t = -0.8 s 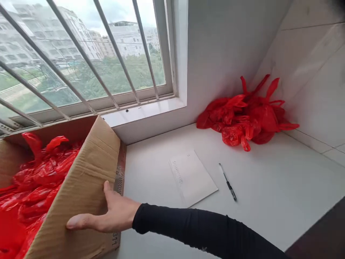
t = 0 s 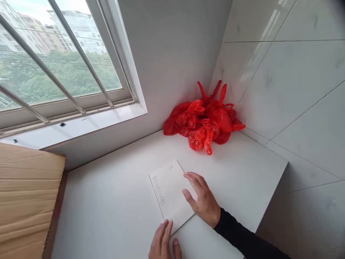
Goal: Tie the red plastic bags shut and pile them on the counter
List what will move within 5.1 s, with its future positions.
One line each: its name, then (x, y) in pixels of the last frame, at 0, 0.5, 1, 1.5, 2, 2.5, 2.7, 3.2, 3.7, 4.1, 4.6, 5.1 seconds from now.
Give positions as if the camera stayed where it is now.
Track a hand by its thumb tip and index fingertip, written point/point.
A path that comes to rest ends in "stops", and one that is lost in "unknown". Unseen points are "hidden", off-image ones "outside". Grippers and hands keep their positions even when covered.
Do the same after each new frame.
white notepad: (172, 196) (184, 186) stops
knotted red plastic bag: (199, 137) (201, 136) (188, 190) (175, 248) (177, 249) (175, 257) outside (177, 255) (177, 246) (176, 253) (178, 249) outside
right hand: (188, 187)/(187, 174) (205, 138)/(209, 133) (203, 180)/(195, 174) (176, 210)/(171, 209) (176, 222)/(173, 221) (173, 237)/(166, 220) (172, 241)/(167, 233) (175, 224)/(171, 212) (173, 227)/(170, 214) (170, 240)/(166, 216) (170, 235)/(169, 230) outside/(162, 238)

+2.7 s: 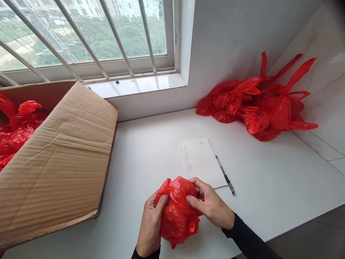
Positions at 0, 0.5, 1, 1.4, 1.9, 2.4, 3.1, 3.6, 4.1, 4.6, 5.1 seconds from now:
knotted red plastic bag: (178, 209) (181, 208) (182, 203) (180, 206) (182, 205) (179, 212) (174, 202) (177, 201) (172, 203) (170, 214) (171, 205)
left hand: (168, 194)/(173, 185) (175, 198)/(178, 188) (175, 198)/(180, 193) (174, 201)/(177, 192) (173, 196)/(180, 194) (173, 201)/(173, 193) (166, 194)/(170, 185) (173, 205)/(172, 183) (169, 203)/(169, 191) (162, 206)/(165, 198) (161, 206)/(164, 195)
right hand: (187, 196)/(183, 190) (190, 187)/(187, 176) (190, 188)/(188, 177) (186, 195)/(183, 178) (186, 192)/(185, 188) (178, 205)/(178, 191) (188, 187)/(187, 178) (185, 194)/(185, 199) (181, 201)/(182, 204) (188, 190)/(182, 181) (187, 190)/(185, 182)

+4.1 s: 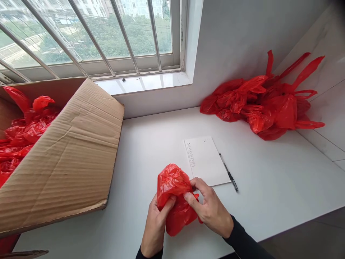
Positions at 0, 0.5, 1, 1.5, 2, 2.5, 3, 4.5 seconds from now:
knotted red plastic bag: (176, 197) (175, 207) (176, 199) (179, 201) (184, 212) (180, 208) (178, 212) (176, 206)
left hand: (175, 195)/(175, 184) (169, 197)/(170, 190) (168, 197)/(169, 188) (179, 202)/(176, 187) (181, 196)/(182, 185) (178, 196)/(177, 182) (181, 198)/(181, 193) (172, 196)/(177, 192)
right hand: (186, 194)/(187, 197) (194, 183)/(187, 175) (193, 183)/(190, 176) (188, 191)/(188, 190) (197, 184)/(190, 181) (185, 196)/(181, 186) (183, 201)/(176, 197) (181, 199)/(175, 190)

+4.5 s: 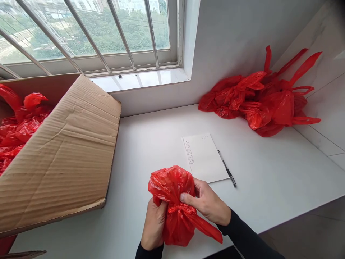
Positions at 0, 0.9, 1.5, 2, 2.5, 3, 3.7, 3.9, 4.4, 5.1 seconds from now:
knotted red plastic bag: (175, 203) (179, 198) (178, 199) (178, 198) (175, 194) (179, 189) (180, 187) (179, 185) (174, 183) (173, 185)
left hand: (171, 194)/(175, 189) (179, 197)/(180, 189) (180, 197)/(180, 189) (178, 194)/(180, 189) (180, 198)/(176, 187) (176, 194)/(178, 183) (182, 201)/(181, 187) (182, 199)/(180, 184) (171, 189)/(174, 182) (174, 192)/(176, 184)
right hand: (180, 196)/(174, 188) (187, 184)/(181, 183) (187, 185)/(181, 182) (186, 183)/(181, 183) (183, 189)/(178, 188) (186, 194)/(180, 178) (188, 186)/(184, 178) (189, 183)/(183, 178) (186, 188)/(183, 184) (184, 189)/(181, 190)

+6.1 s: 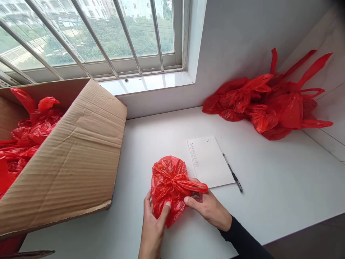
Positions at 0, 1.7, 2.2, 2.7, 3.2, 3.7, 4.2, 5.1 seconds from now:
knotted red plastic bag: (170, 187) (137, 129) stops
knotted red plastic bag: (238, 99) (238, 99) (228, 92) (203, 112) (173, 176) (180, 182) (179, 184) (181, 181)

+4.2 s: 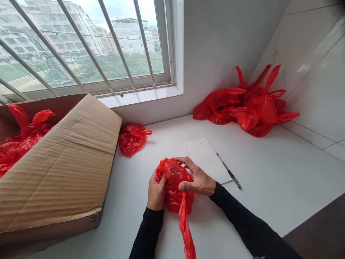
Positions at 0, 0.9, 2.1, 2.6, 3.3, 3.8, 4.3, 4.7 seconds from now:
knotted red plastic bag: (175, 186) (177, 183) (177, 182) (174, 182) (181, 176) (177, 178) (177, 176) (178, 172)
left hand: (169, 171)/(169, 167) (168, 171)/(173, 169) (177, 174)/(176, 172) (173, 172)/(171, 169) (177, 176)/(176, 170) (172, 171)/(176, 173) (176, 174)/(175, 173) (179, 181)/(177, 176)
right hand: (177, 188)/(173, 161) (183, 164)/(180, 163) (179, 174)/(179, 167) (183, 167)/(177, 161) (185, 163)/(183, 154) (184, 164)/(181, 156) (185, 164)/(180, 155) (186, 163)/(183, 157)

